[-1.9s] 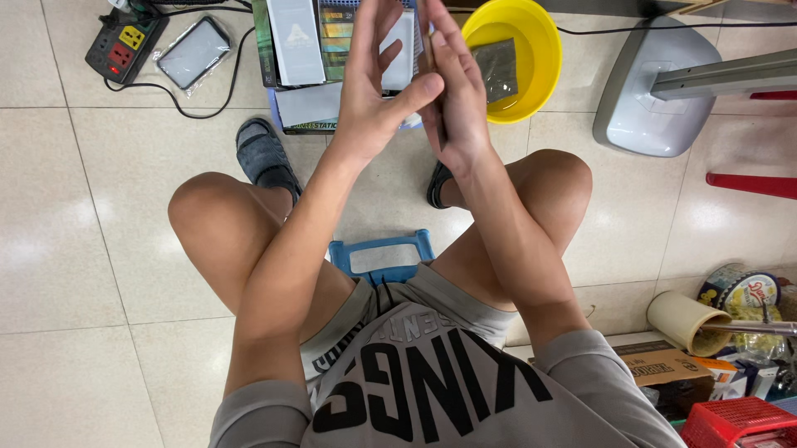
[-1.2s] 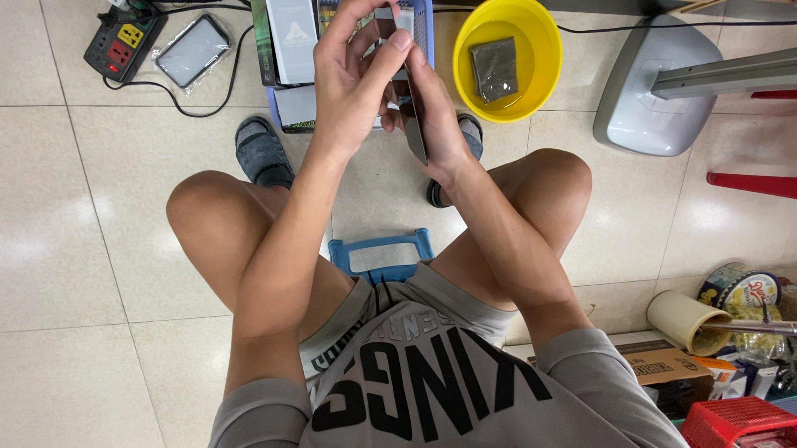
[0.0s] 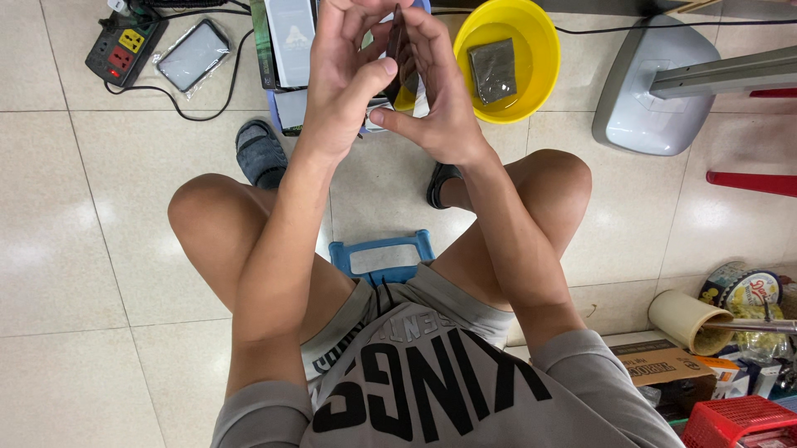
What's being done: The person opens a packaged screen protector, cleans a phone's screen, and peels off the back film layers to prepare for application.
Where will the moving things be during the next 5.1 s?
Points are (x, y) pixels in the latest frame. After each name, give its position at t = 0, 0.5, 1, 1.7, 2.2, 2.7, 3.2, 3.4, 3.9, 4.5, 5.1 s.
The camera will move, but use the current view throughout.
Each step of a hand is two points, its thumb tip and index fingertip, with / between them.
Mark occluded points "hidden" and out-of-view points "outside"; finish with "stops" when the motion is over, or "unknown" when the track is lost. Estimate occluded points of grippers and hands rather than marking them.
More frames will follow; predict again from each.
black Super Glass screen protector: (403, 60) (399, 64) (389, 75) (395, 54) (404, 40) (403, 47) (399, 57) (411, 13) outside outside (475, 40)
left hand: (392, 60)/(382, 9) (376, 47)/(369, 27) (372, 28)/(366, 12) (353, 13)/(366, 9) (361, 26)/(374, 67) (364, 52)/(399, 43) (358, 63)/(394, 50) (366, 21)/(409, 10) outside outside (436, 34)/(480, 47)
right hand: (367, 109)/(403, 15) (368, 103)/(399, 18) (370, 111)/(384, 32) (392, 79)/outside (400, 79)/outside (393, 92)/outside (391, 111)/outside (400, 87)/outside (406, 46)/outside (413, 40)/outside outside

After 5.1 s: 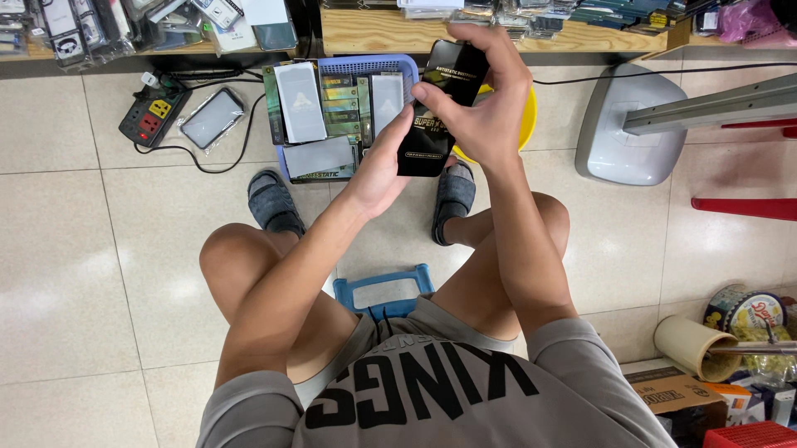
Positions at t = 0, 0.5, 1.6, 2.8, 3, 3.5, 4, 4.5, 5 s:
black Super Glass screen protector: (441, 109) (448, 118) (417, 85) (432, 103) (428, 99) (415, 86) (408, 81) (339, 57) (349, 58)
left hand: (410, 106)/(449, 111) (422, 110)/(464, 124) (378, 79)/(430, 73) (400, 96)/(448, 101) (396, 93)/(444, 93) (377, 83)/(422, 73) (370, 78)/(425, 75) (288, 55)/(367, 48) (300, 62)/(378, 55)
right hand: (413, 81)/(448, 33) (463, 50)/(456, 51) (436, 83)/(477, 18) (464, 43)/(481, 46) (476, 39)/(474, 44) (423, 76)/(465, 8) (440, 63)/(459, 17) (389, 134)/(388, 123) (390, 131)/(395, 126)

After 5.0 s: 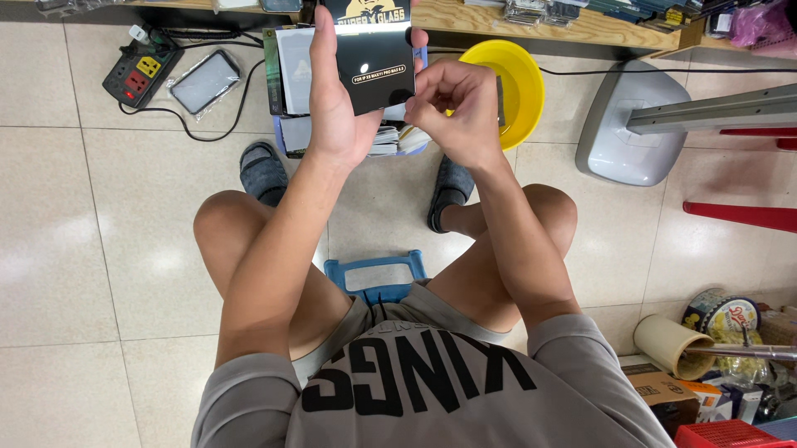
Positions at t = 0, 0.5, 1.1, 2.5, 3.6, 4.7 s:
black Super Glass screen protector: (371, 19) (377, 30) (356, 24) (358, 35) (361, 37) (355, 30)
left hand: (320, 15)/(403, 17) (334, 24)/(414, 12) (296, 20)/(393, 17) (304, 35)/(398, 31) (306, 37)/(403, 36) (298, 24)/(383, 12)
right hand: (405, 105)/(412, 101) (412, 105)/(417, 107) (410, 112)/(400, 106) (405, 105)/(401, 118) (408, 106)/(406, 116) (417, 78)/(405, 69)

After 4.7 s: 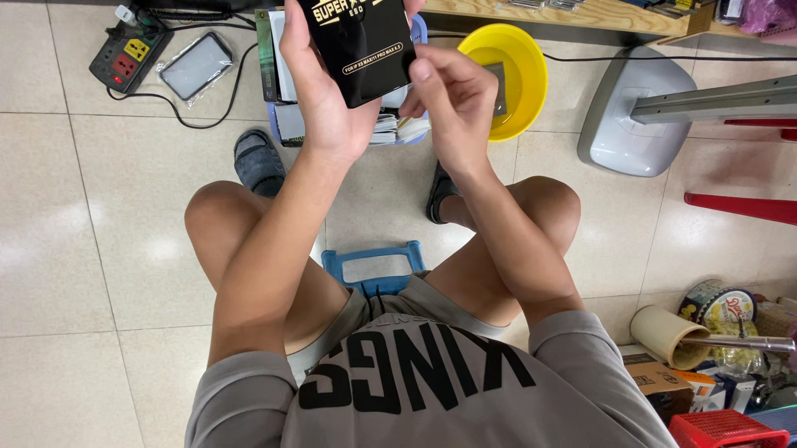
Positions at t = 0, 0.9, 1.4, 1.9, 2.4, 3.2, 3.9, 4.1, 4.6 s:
black Super Glass screen protector: (352, 12) (391, 39) (445, 57) (469, 73) (475, 85) (466, 78) (458, 67) (464, 72) (469, 80)
left hand: (291, 6)/outside (336, 9)/outside (395, 43)/(474, 46) (425, 67)/(477, 91) (436, 72)/(494, 91) (428, 55)/(496, 66) (428, 55)/(491, 59) (439, 66)/(486, 70) (438, 70)/(491, 79)
right hand: (419, 66)/(406, 56) (382, 117)/(407, 45) (400, 126)/outside (445, 60)/outside outside/(535, 37) (526, 7)/(525, 58) outside/(526, 27) (487, 23)/(501, 3) outside/(524, 72)

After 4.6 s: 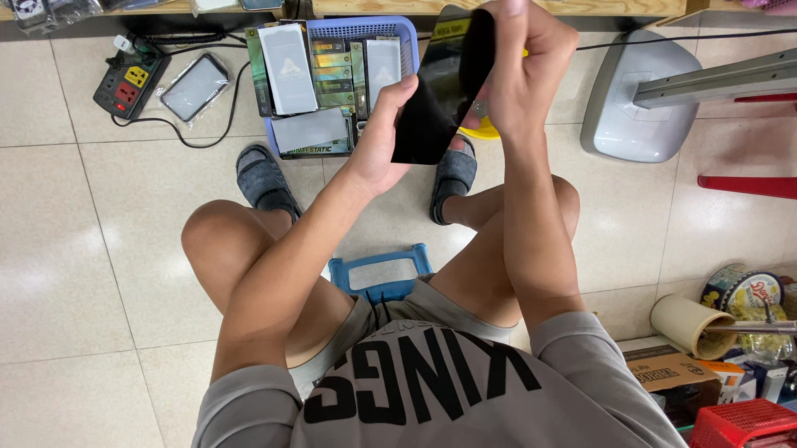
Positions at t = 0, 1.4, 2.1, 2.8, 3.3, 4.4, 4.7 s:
black Super Glass screen protector: (446, 85) (435, 60) (460, 73) (443, 66) (447, 75) (446, 108) (437, 108)
left hand: (415, 78)/(471, 82) (418, 74)/(408, 15) (468, 127)/(462, 56) (439, 127)/(443, 44) (463, 130)/(451, 50) (451, 105)/(479, 100) (455, 160)/(468, 85)
right hand: outside/(500, 73) (443, 32)/(488, 37) (504, 0)/(491, 5) (416, 147)/outside (454, 56)/(483, 7) (464, 10)/(433, 36) (446, 16)/(427, 50)

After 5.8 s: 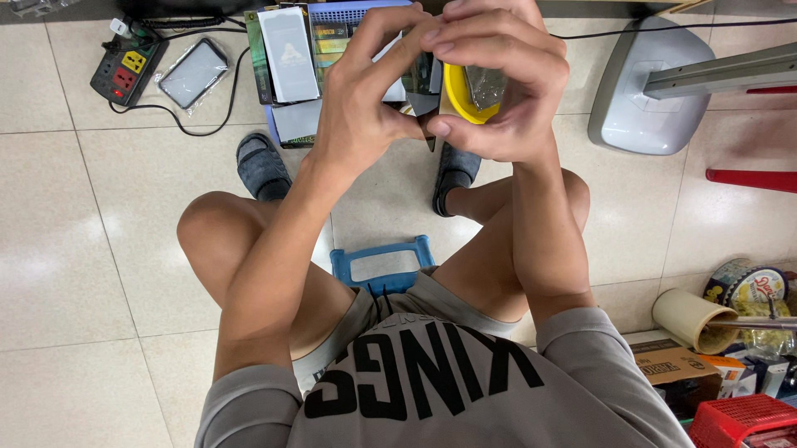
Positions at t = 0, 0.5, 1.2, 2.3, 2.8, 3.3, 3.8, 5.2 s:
black Super Glass screen protector: (428, 81) (433, 87) (435, 85) (423, 80) (464, 76) (446, 71) (442, 69) (456, 78)
left hand: (462, 105)/(442, 27) (471, 105)/(447, 41) (444, 95)/(448, 34) (454, 102)/(437, 27) (462, 202)/(453, 32) (454, 174)/(435, 28) (449, 162)/(431, 29) (447, 167)/(450, 42)
right hand: (427, 125)/(437, 58) (445, 93)/(440, 65) (450, 89)/(449, 73) (410, 135)/(421, 32) (481, 53)/(485, 7) (452, 101)/outside (417, 153)/outside (501, 15)/(496, 18)

